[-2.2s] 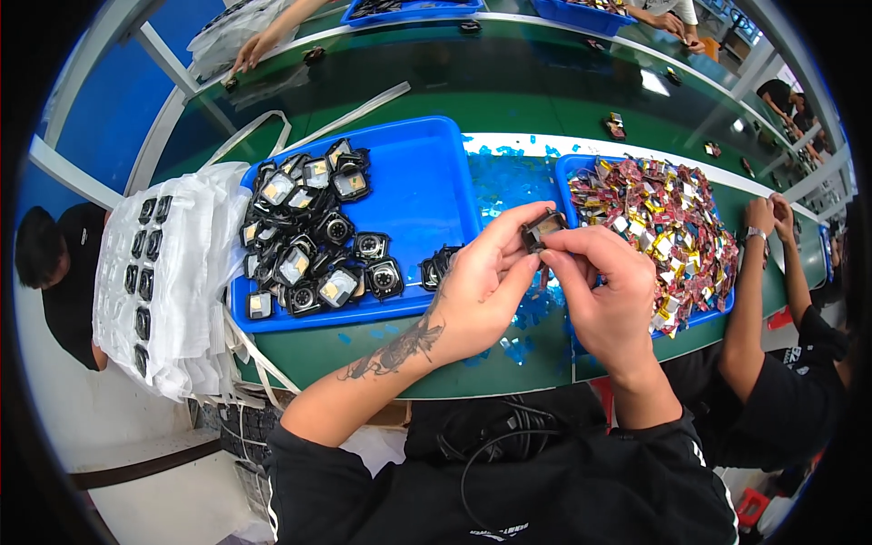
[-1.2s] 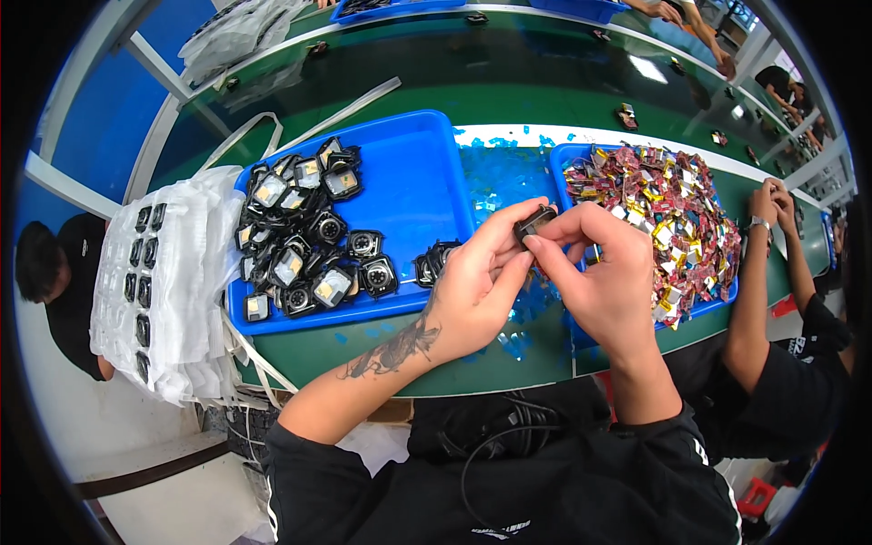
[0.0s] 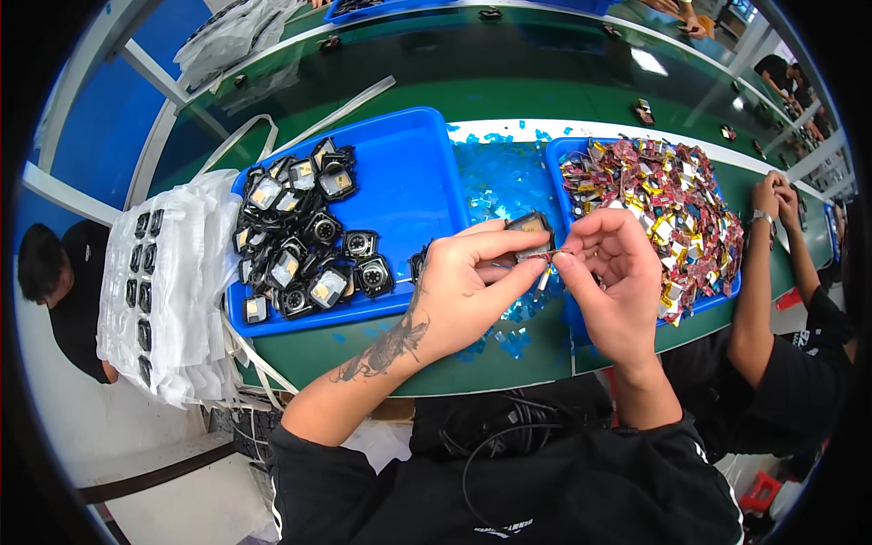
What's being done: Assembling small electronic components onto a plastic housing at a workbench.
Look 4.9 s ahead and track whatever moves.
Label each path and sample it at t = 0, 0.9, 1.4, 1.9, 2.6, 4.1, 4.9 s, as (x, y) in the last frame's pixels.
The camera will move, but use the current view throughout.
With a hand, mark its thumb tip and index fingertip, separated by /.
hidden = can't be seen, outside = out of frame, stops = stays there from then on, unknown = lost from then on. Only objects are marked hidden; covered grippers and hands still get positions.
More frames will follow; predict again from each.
black watch housing with circuit board: (529, 233) (538, 232) (525, 210) (514, 96) (623, 65) stops
black watch housing: (360, 244) (360, 244) (360, 244) (412, 241) (517, 236) (599, 251) (560, 213)
left hand: (537, 265)/(544, 246) (535, 266)/(550, 227) (528, 241)/(510, 155) (376, 252)/(367, 231) (498, 263)/(516, 255) (604, 235)/(631, 212) (593, 247)/(590, 234)
right hand: (555, 261)/(571, 230) (555, 259)/(572, 215) (551, 222)/(545, 163) (518, 102)/(529, 82) (586, 305)/(565, 268) (709, 215)/(709, 212) (601, 219)/(608, 212)

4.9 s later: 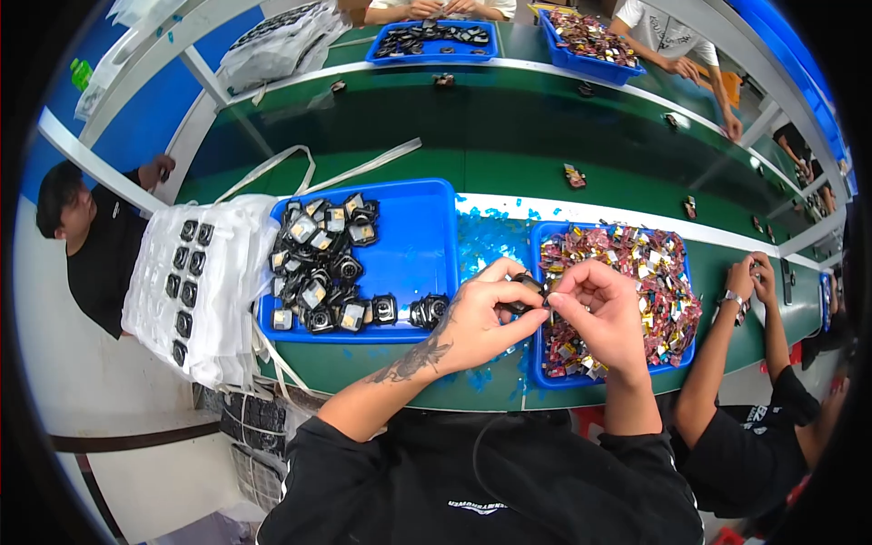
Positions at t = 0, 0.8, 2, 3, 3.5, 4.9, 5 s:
black watch housing: (523, 289) (486, 295) (497, 308) (484, 317) (485, 307) (529, 177) (533, 173)
black watch housing: (384, 309) (384, 309) (384, 309) (384, 309) (384, 309) (392, 301) (398, 292)
red circuit board with battery: (546, 296) (500, 309) (491, 325) (496, 337) (489, 324) (523, 173) (528, 167)
left hand: (542, 318)/(543, 308) (493, 306)/(502, 284) (496, 336)/(501, 291) (486, 341)/(496, 325) (487, 345)/(497, 308) (398, 312)/(387, 298) (402, 303)/(390, 294)
right hand: (550, 300)/(558, 295) (538, 315)/(541, 301) (502, 319)/(511, 321) (514, 337)/(520, 331) (503, 327)/(522, 303) (528, 173)/(537, 153) (528, 172)/(538, 153)

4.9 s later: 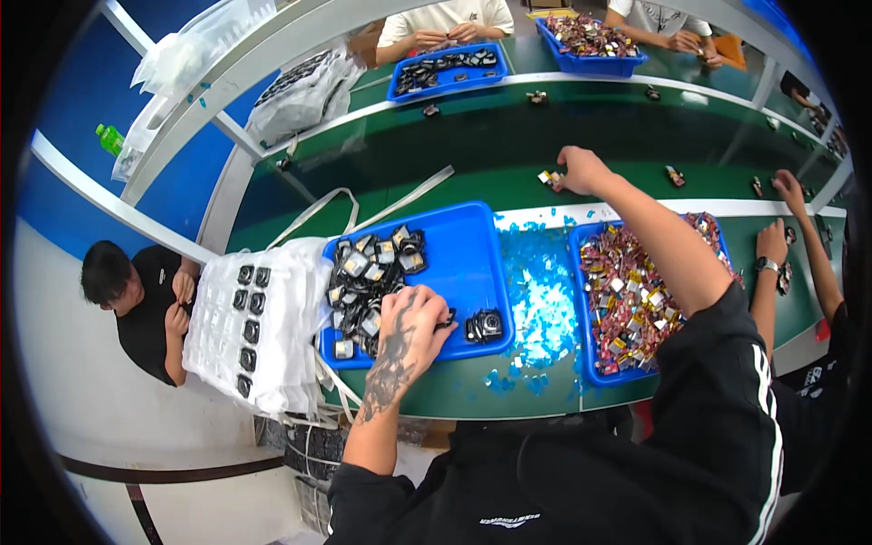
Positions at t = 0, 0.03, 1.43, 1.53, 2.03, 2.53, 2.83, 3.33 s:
black watch housing: (443, 317) (448, 308) (556, 301) (557, 309) (527, 296) (520, 300) (498, 300) (497, 299)
red circuit board with battery: hidden hidden (599, 283) (584, 286) (561, 308) (559, 315) (546, 304) (555, 300)
left hand: (450, 327)/(438, 315) (453, 318)/(440, 311) (575, 313)/(595, 294) (572, 326)/(593, 306) (560, 331)/(560, 316) (552, 329)/(549, 318) (541, 320)/(539, 313) (524, 315)/(509, 279)
right hand: (555, 178)/(560, 156) (554, 176)/(560, 157) (606, 271)/(605, 254) (593, 277)/(592, 264) (567, 295)/(564, 286) (555, 309)/(558, 314) (554, 311)/(548, 290) (567, 305)/(567, 289)

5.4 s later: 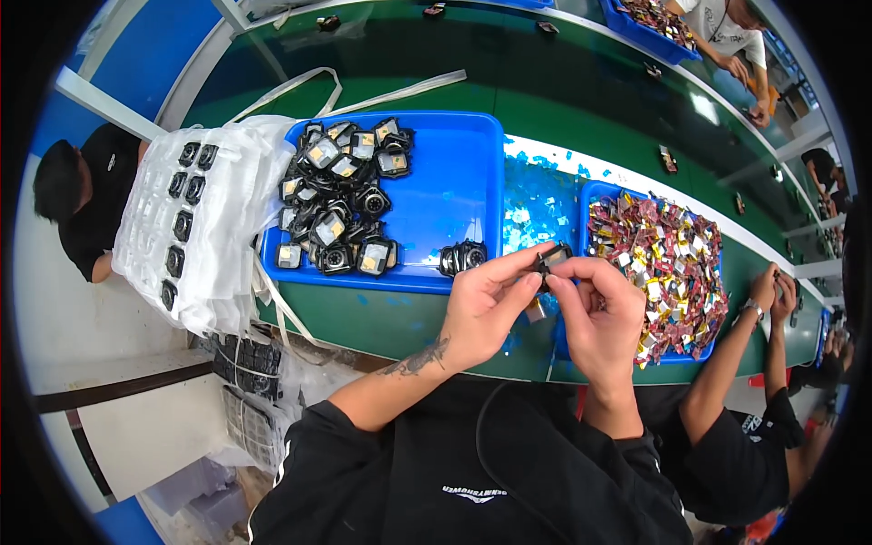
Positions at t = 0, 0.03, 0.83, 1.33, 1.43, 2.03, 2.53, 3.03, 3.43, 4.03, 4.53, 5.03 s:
black watch housing: (550, 259) (551, 259) (547, 255) (542, 277) (538, 288) (531, 290) (528, 290) (530, 296) (540, 284) (538, 274) (545, 284) (536, 267)
red circuit board with battery: (541, 289) (543, 289) (559, 289) (560, 306) (556, 316) (539, 302) (536, 303) (540, 310) (539, 300) (536, 291) (527, 298) (520, 288)
left hand: (535, 279)/(545, 245) (534, 279)/(545, 245) (529, 268)/(528, 225) (533, 302)/(553, 282) (531, 317)/(550, 295) (530, 315)/(535, 299) (530, 311)/(534, 300) (528, 317)/(528, 307) (537, 311)/(548, 285) (533, 300)/(533, 248) (537, 303)/(540, 254) (532, 296)/(529, 244)
right hand: (556, 280)/(561, 272) (556, 280)/(561, 273) (571, 293)/(586, 268) (577, 306)/(577, 293) (581, 300)/(576, 293) (561, 297)/(566, 266) (560, 299)/(563, 274) (559, 309)/(564, 276) (551, 305)/(569, 270) (550, 294)/(573, 271) (549, 304)/(563, 258) (545, 296)/(557, 286)

